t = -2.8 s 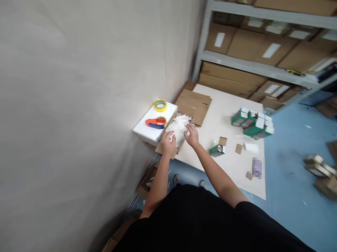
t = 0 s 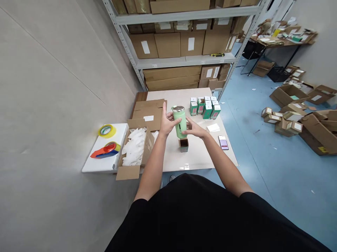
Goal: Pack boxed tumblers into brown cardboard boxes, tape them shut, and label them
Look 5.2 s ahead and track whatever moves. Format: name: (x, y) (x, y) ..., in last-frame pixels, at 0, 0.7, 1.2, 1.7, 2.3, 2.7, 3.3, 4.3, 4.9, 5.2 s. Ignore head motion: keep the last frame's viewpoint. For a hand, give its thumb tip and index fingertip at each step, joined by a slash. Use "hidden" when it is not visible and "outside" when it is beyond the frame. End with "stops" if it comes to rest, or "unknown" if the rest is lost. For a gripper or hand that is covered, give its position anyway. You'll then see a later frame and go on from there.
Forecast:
light green tumbler: (180, 122) (183, 120) (180, 119) (181, 118) (182, 122) (179, 130) (183, 141) hidden hidden hidden
left hand: (181, 118)/(164, 103) (183, 115)/(166, 101) (180, 114)/(168, 102) (182, 112)/(165, 102) (182, 116)/(172, 105) (180, 126)/(178, 117) (183, 145)/(183, 137) (182, 142)/(182, 139) (181, 147)/(183, 142) (181, 148)/(183, 143)
right hand: (182, 132)/(181, 114) (180, 132)/(189, 112) (179, 131)/(189, 112) (177, 130)/(192, 111) (179, 134)/(190, 114) (186, 138)/(189, 125) unknown

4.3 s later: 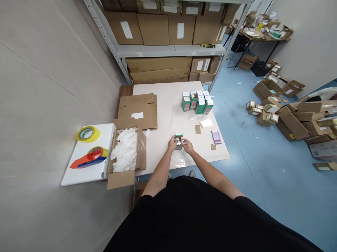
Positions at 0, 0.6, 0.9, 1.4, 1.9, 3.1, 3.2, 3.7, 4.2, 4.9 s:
small green and white tumbler box: (179, 143) (179, 144) (179, 144) (178, 143) (180, 143) (163, 133) stops
left hand: (177, 141)/(178, 137) (177, 146)/(178, 141) (177, 147)/(179, 141) (177, 145)/(179, 141) (177, 147)/(179, 141) (160, 135)/(158, 126) (161, 135)/(158, 127) (165, 147)/(160, 139) (135, 154)/(130, 145) (68, 200)/(62, 193)
right hand: (182, 144)/(181, 141) (183, 145)/(182, 141) (183, 146)/(181, 143) (183, 144)/(181, 144) (183, 147)/(181, 144) (170, 137)/(167, 128) (171, 137)/(169, 128) (178, 144)/(175, 136) (147, 150)/(142, 143) (100, 160)/(97, 161)

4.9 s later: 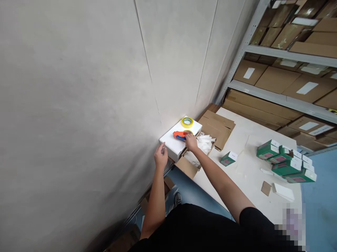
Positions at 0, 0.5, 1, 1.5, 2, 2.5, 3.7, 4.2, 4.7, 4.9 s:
orange and blue tape dispenser: (182, 136) (228, 147) (272, 201) (277, 223) (276, 226) stops
brown cardboard box with white label: (216, 128) (216, 128) (216, 128) (216, 128) (216, 128) (216, 128) (213, 126) (213, 125) (216, 118) (224, 114)
left hand: (165, 148)/(165, 142) (204, 146)/(206, 141) (252, 171)/(254, 166) (259, 179)/(261, 174) (260, 167)/(263, 161) (224, 131)/(226, 126) unknown
right hand: (185, 140)/(183, 138) (231, 155)/(228, 152) (271, 209)/(270, 205) (274, 225)/(274, 222) (276, 178)/(275, 171) (242, 142)/(241, 135) (220, 141)/(224, 144) (220, 140)/(222, 140) (228, 129)/(230, 129) (236, 122)/(239, 123)

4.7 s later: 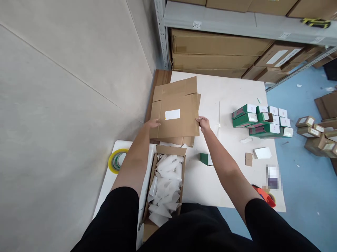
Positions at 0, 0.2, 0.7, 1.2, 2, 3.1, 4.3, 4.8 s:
brown cardboard box with white label: (175, 109) (182, 100) (202, 91) (248, 85) (309, 165) (270, 181) (318, 224) (267, 207)
left hand: (165, 123)/(161, 119) (166, 118)/(162, 114) (170, 112)/(166, 110) (199, 117)/(200, 113) (310, 249)/(285, 225) (302, 228)/(290, 217) unknown
right hand: (196, 119)/(199, 118) (204, 109)/(208, 109) (236, 108)/(243, 107) (288, 111)/(303, 112) (329, 196)/(330, 193) (268, 223)/(267, 214) outside outside/(329, 217)

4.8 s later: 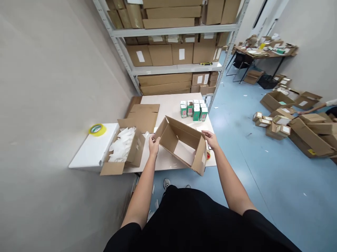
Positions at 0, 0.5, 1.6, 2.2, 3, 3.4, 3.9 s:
left hand: (158, 138)/(155, 135) (159, 135)/(160, 134) (154, 144)/(152, 144) (157, 146)/(156, 145) unknown
right hand: (202, 136)/(202, 132) (215, 141)/(219, 137) (200, 127)/(201, 115) (201, 135)/(200, 127) (204, 134)/(196, 133) (195, 140)/(204, 128) (195, 141)/(204, 129)

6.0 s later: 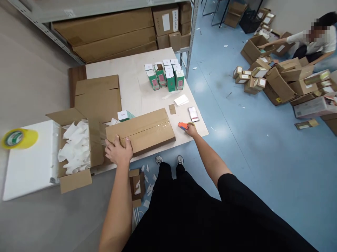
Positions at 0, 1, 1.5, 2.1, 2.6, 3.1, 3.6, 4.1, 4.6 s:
orange and blue tape dispenser: hidden (158, 118) (155, 127) (152, 124) (141, 124) (151, 125) stops
brown cardboard box with white label: (141, 133) (156, 130) (156, 131) (156, 132) (156, 132) (156, 132) (156, 132) (158, 132) (155, 134)
left hand: (128, 140)/(117, 136) (141, 132)/(133, 127) (132, 128)/(129, 121) (134, 118)/(138, 120) (124, 121)/(128, 122) unknown

